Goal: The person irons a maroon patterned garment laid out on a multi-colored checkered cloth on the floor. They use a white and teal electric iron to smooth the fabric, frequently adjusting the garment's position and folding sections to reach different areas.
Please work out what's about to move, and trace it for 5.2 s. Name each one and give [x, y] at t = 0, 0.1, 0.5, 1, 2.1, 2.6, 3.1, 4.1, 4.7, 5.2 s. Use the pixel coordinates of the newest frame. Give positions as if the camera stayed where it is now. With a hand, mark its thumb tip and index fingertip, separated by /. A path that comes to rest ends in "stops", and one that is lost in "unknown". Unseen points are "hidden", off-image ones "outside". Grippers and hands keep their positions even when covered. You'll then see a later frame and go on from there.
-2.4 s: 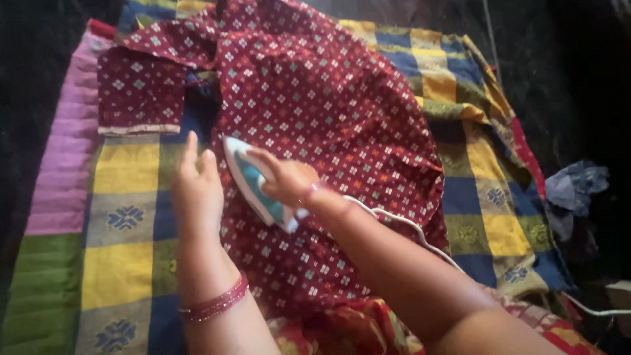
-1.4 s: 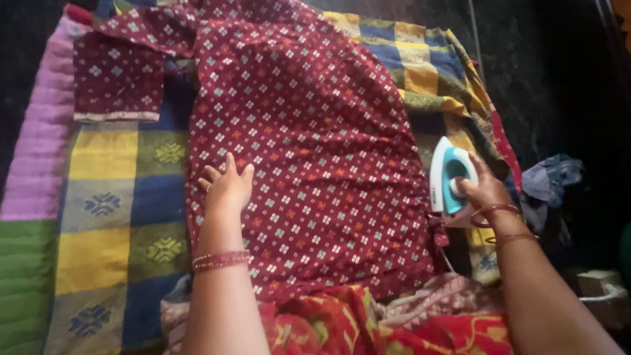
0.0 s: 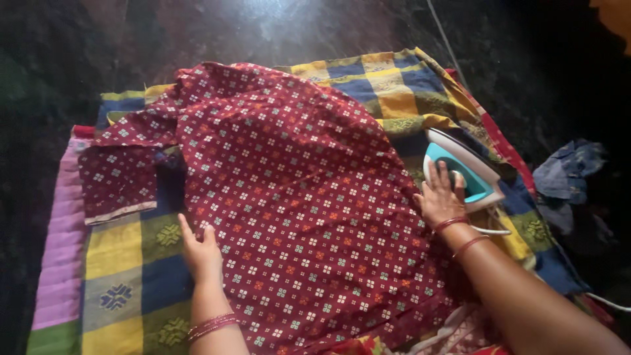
maroon patterned garment: [301, 202] [301, 202] [301, 199] [303, 225] [305, 223] [298, 247] [302, 247] [319, 204] [311, 210] [313, 209]
left hand: [211, 226]/[177, 213] [208, 223]/[175, 213] [208, 230]/[182, 197] [208, 313]/[210, 319] [214, 255]/[214, 237] [210, 210]/[217, 208] [247, 215]/[248, 196] [243, 216]/[227, 199] [230, 231]/[228, 220] [224, 226]/[200, 203]
right hand: [417, 195]/[424, 180] [403, 188]/[411, 172] [379, 143]/[393, 122] [451, 267]/[421, 240] [389, 140]/[364, 146] [308, 267]/[293, 254] [310, 139]/[307, 139] [438, 5]/[443, 15] [375, 181]/[367, 159] [470, 192]/[460, 183]

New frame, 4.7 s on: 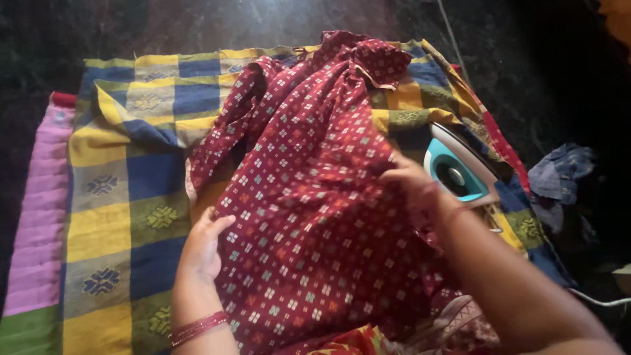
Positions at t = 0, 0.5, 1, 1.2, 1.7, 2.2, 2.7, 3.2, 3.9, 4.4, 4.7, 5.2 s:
white and teal electric iron: [460, 170] [460, 170] [468, 162] [463, 160] [336, 179] [324, 186] [370, 128] [399, 203] [318, 172] [274, 247] [269, 223] [312, 232]
left hand: [232, 218]/[229, 206] [225, 212]/[201, 186] [376, 286]/[389, 263] [352, 237]/[349, 211] [269, 213]/[254, 193] [275, 214]/[248, 192] [276, 214]/[250, 193] [258, 208]/[236, 187] [220, 222]/[200, 201] [218, 211]/[204, 198] [199, 250]/[173, 233] [254, 241]/[238, 218]
right hand: [383, 179]/[375, 155] [469, 196]/[461, 186] [458, 182]/[460, 167] [475, 167]/[487, 141] [346, 182]/[336, 165] [347, 182]/[337, 165] [380, 128]/[375, 109] [422, 207]/[412, 184] [347, 160]/[347, 149] [317, 219]/[316, 213] [296, 200]/[294, 190] [348, 211]/[350, 207]

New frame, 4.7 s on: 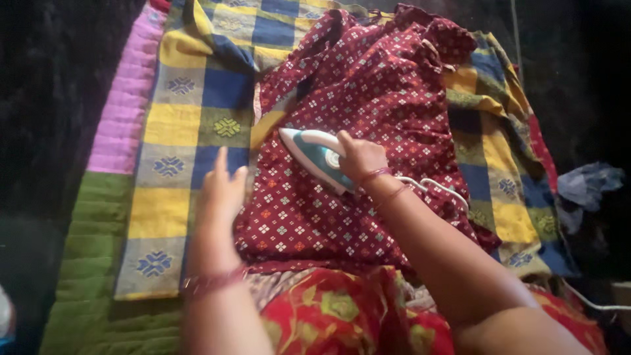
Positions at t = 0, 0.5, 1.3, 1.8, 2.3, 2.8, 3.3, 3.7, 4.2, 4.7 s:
white and teal electric iron: [320, 160] [356, 177] [447, 150] [439, 158] [446, 177] [473, 148] [443, 139] [444, 136] [452, 134] [452, 134]
maroon patterned garment: [360, 148] [360, 148] [360, 148] [360, 148] [360, 148] [388, 154] [408, 161] [402, 162] [391, 157] [389, 163]
left hand: [245, 172]/[223, 152] [291, 180]/[280, 156] [290, 188]/[279, 158] [287, 184]/[278, 156] [287, 184]/[279, 158] [282, 176]/[274, 147] [343, 219]/[364, 197] [321, 217]/[343, 198] [315, 223]/[337, 208] [318, 221]/[346, 205]
right hand: [340, 152]/[341, 143] [386, 174]/[389, 171] [454, 149]/[473, 144] [462, 161]/[465, 150] [469, 179]/[475, 167] [486, 151]/[487, 153] [450, 138]/[458, 113] [456, 134]/[464, 108] [357, 83]/[346, 46] [362, 99]/[339, 83]

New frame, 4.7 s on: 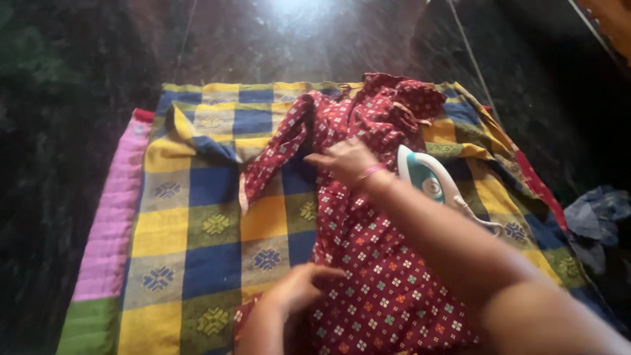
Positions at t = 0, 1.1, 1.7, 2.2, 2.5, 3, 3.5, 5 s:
white and teal electric iron: [427, 180] [351, 205] [311, 221] [333, 184] [340, 216] [373, 186] [392, 245] [465, 233]
maroon patterned garment: [375, 227] [356, 226] [364, 218] [351, 226] [355, 227] [349, 221] [346, 220] [355, 224]
left hand: [317, 299]/[343, 275] [267, 269]/[263, 260] [265, 272]/[265, 260] [260, 272]/[261, 261] [262, 271]/[261, 261] [258, 270]/[261, 257] [255, 270]/[258, 259] [253, 273]/[255, 262]
right hand: [337, 166]/[313, 155] [365, 199]/[362, 200] [315, 212]/[308, 203] [335, 179]/[329, 164] [344, 211]/[344, 210] [376, 181]/[372, 171] [400, 239]/[387, 221] [471, 227]/[477, 193]

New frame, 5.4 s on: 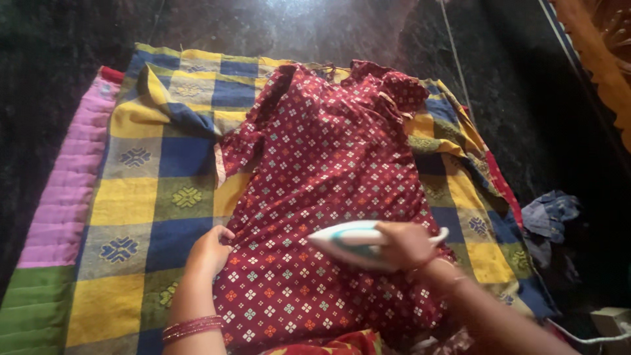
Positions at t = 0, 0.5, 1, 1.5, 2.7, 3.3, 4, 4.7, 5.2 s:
white and teal electric iron: [361, 245] [386, 219] [455, 208] [466, 200] [466, 200] [474, 195] [369, 179] [444, 166] [392, 176]
maroon patterned garment: [330, 202] [324, 206] [334, 208] [337, 210] [332, 220] [320, 204] stops
left hand: [230, 249]/[228, 238] [228, 249]/[227, 238] [227, 246]/[227, 234] [254, 232]/[255, 197] [317, 223]/[316, 215] [375, 274]/[378, 240] [366, 317]/[372, 305] [342, 249]/[336, 222] [328, 237]/[315, 211]
right hand: [378, 246]/[379, 232] [404, 210]/[406, 204] [466, 204]/[475, 192] [410, 205]/[414, 187] [408, 260]/[403, 251] [448, 209]/[442, 189] [368, 172]/[369, 161] [440, 166]/[441, 152] [399, 175]/[400, 162]

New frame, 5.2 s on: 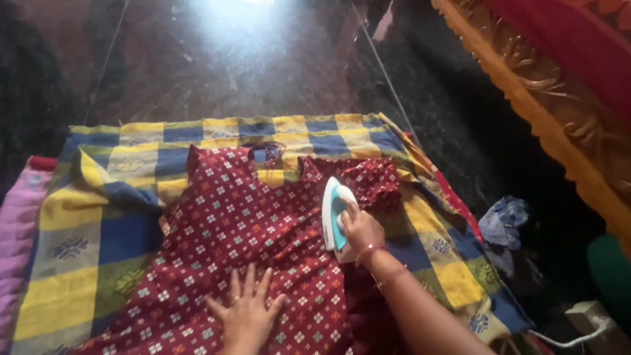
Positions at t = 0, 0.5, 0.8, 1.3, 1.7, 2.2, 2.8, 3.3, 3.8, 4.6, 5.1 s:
white and teal electric iron: [340, 217] [357, 199] [403, 232] [450, 221] [448, 218] [356, 273] [341, 282] [301, 247] [331, 263] [289, 269] [356, 292]
maroon patterned garment: [261, 261] [261, 261] [261, 261] [275, 269] [307, 286] [311, 295] [334, 325] [326, 315] [323, 318] [312, 320] [299, 309]
left hand: [283, 295]/[267, 268] [278, 292]/[261, 265] [311, 295]/[301, 265] [334, 266]/[335, 260] [413, 310]/[421, 295] [256, 280]/[254, 256] outside [237, 270]/[215, 246] [219, 250]/[215, 246] [121, 270]/[123, 256] [242, 304]/[253, 257]
right hand: [349, 213]/[349, 200] [365, 195]/[368, 179] [409, 226]/[410, 209] [457, 215]/[459, 197] [442, 217]/[444, 193] [355, 271]/[349, 261] [342, 277]/[326, 261] [303, 244]/[289, 226] [341, 262]/[321, 241] [298, 268]/[277, 248] [369, 277]/[357, 271]

